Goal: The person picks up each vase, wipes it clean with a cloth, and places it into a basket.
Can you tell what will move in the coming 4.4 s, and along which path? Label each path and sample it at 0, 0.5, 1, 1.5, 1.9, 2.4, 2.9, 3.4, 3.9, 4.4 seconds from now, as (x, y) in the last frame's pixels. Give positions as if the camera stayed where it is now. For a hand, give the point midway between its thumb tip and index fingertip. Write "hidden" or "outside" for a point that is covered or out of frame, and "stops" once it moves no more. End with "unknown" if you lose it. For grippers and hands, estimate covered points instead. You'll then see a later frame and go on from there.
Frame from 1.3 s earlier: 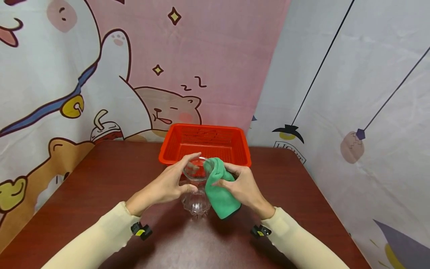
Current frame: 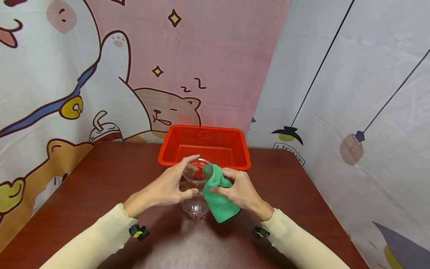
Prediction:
green cleaning cloth: (220, 196) (221, 204) (221, 206) (221, 206) (225, 210) (226, 213) (224, 210) (221, 202) (222, 196) (221, 196)
right hand: (215, 183) (213, 193) (216, 191) (216, 192) (219, 197) (219, 202) (217, 196) (217, 184) (220, 179) (220, 180)

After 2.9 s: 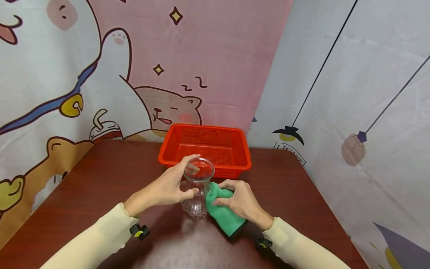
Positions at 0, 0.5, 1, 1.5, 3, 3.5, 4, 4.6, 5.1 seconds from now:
green cleaning cloth: (224, 210) (222, 202) (222, 196) (222, 196) (225, 206) (227, 210) (228, 214) stops
right hand: (218, 196) (218, 184) (221, 178) (221, 179) (219, 192) (220, 198) (220, 203) stops

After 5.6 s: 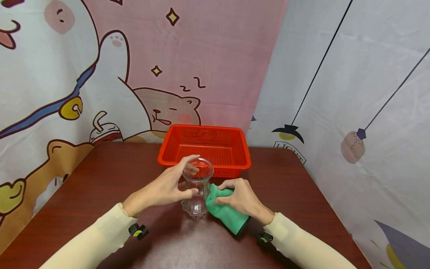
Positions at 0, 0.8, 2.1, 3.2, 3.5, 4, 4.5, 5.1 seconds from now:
green cleaning cloth: (226, 210) (223, 199) (224, 192) (224, 204) (226, 208) (228, 214) (228, 214) (226, 211)
right hand: (219, 196) (218, 183) (221, 175) (218, 191) (219, 196) (221, 205) (220, 203) (219, 198)

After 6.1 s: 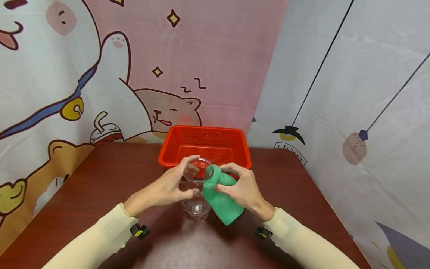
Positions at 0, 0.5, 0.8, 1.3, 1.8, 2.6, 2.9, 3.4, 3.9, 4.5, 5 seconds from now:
green cleaning cloth: (222, 197) (229, 190) (235, 188) (249, 179) (256, 180) (256, 202) (256, 208) (254, 210) (252, 208) stops
right hand: (220, 178) (228, 171) (235, 170) (250, 162) (258, 162) (250, 189) (247, 200) (245, 209) (243, 210) (243, 205) (245, 188)

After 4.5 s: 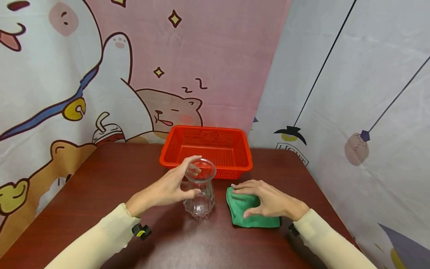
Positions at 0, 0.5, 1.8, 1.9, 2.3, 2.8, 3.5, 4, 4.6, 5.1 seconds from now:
left hand: (205, 175) (205, 175) (205, 175) (205, 175) (205, 175) (205, 174) (200, 176) (203, 187) stops
right hand: (244, 205) (246, 189) (241, 152) stops

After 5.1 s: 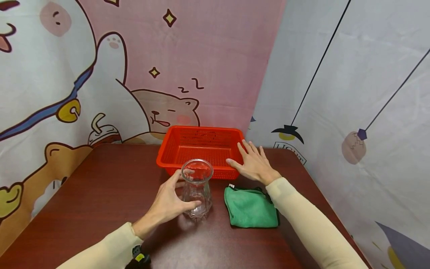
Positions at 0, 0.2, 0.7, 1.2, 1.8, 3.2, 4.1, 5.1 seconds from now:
clear glass vase: (196, 189) (196, 188) (194, 174) (194, 158) (199, 139) (202, 136) (201, 146) (202, 152)
left hand: (201, 188) (200, 186) (199, 173) (199, 159) (202, 142) (208, 136) (207, 145) (208, 150)

